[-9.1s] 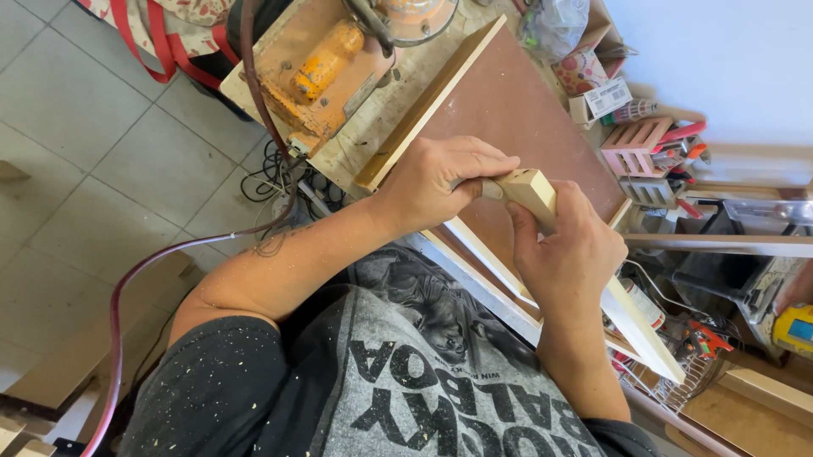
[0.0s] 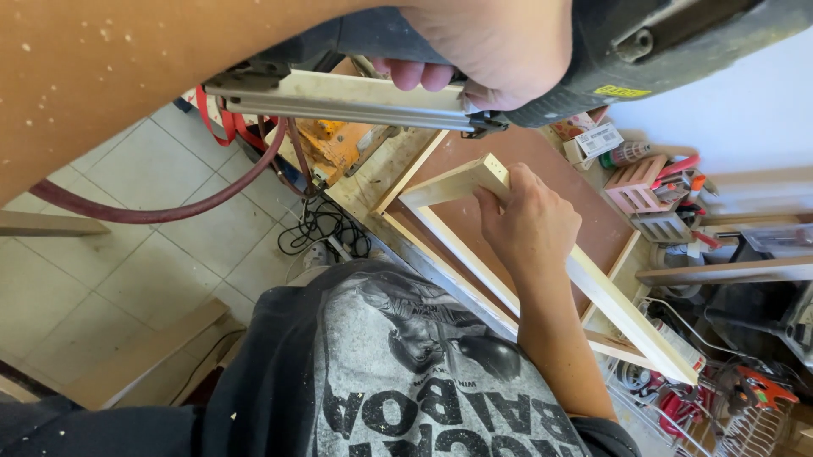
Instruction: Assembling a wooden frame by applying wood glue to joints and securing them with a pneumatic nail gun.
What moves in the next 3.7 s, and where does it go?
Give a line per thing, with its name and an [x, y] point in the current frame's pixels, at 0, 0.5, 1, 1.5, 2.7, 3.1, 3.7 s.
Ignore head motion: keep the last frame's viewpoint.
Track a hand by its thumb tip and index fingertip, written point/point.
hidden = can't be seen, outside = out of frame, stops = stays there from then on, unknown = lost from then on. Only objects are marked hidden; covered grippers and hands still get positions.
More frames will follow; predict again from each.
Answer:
light wooden frame: [565, 260] [566, 261] [566, 264] [565, 271] [539, 260] [487, 251] [538, 262]
dark grey pneumatic nail gun: hidden hidden [531, 75] [526, 118] [427, 87] [321, 68] [417, 56]
right hand: [484, 197]/[505, 190] [486, 196]/[505, 193] [484, 194]/[514, 200] [476, 195]/[506, 199] [632, 351]/[670, 328] [647, 362]/[661, 354] [629, 364]/[652, 362]

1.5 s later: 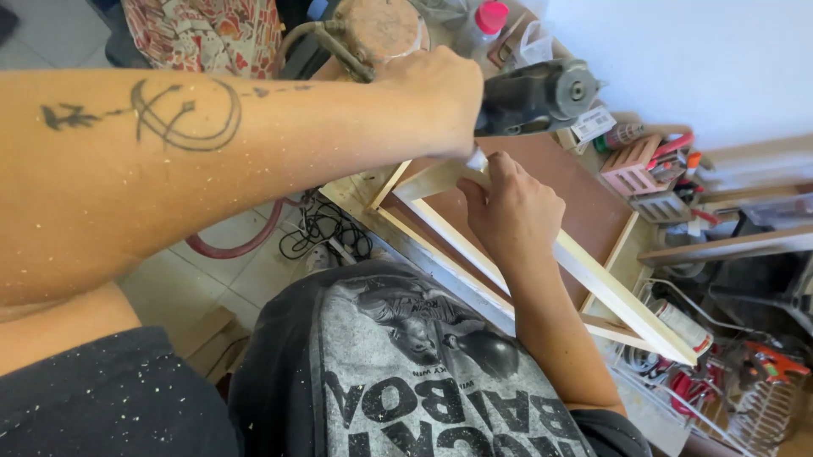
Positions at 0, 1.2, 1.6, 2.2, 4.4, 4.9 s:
light wooden frame: [559, 251] [534, 243] [483, 240] [532, 246] [596, 274] [624, 305]
dark grey pneumatic nail gun: [508, 99] [410, 77] [308, 68] [396, 45] hidden hidden
left hand: [473, 154]/[462, 98] [404, 126]/[401, 105] [298, 101]/[255, 91] [385, 91]/[349, 95] unknown
right hand: [466, 182]/[496, 184] [632, 329]/[669, 304] [649, 339]/[663, 330] [631, 342]/[654, 340] [647, 341]/[671, 339] [653, 344]/[677, 340]

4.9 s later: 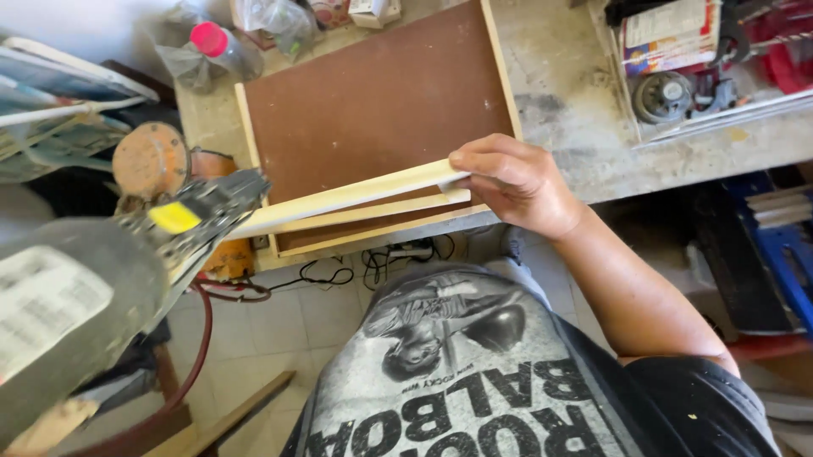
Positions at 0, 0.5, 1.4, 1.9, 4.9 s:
light wooden frame: [349, 201] [395, 194] [380, 203] [347, 201] [382, 147]
dark grey pneumatic nail gun: hidden [112, 264] [327, 99] [117, 154] hidden
right hand: [455, 179]/[447, 164] [462, 180]/[453, 172] [469, 174]/[474, 155] [475, 171]/[483, 158] [517, 148]/[513, 155]

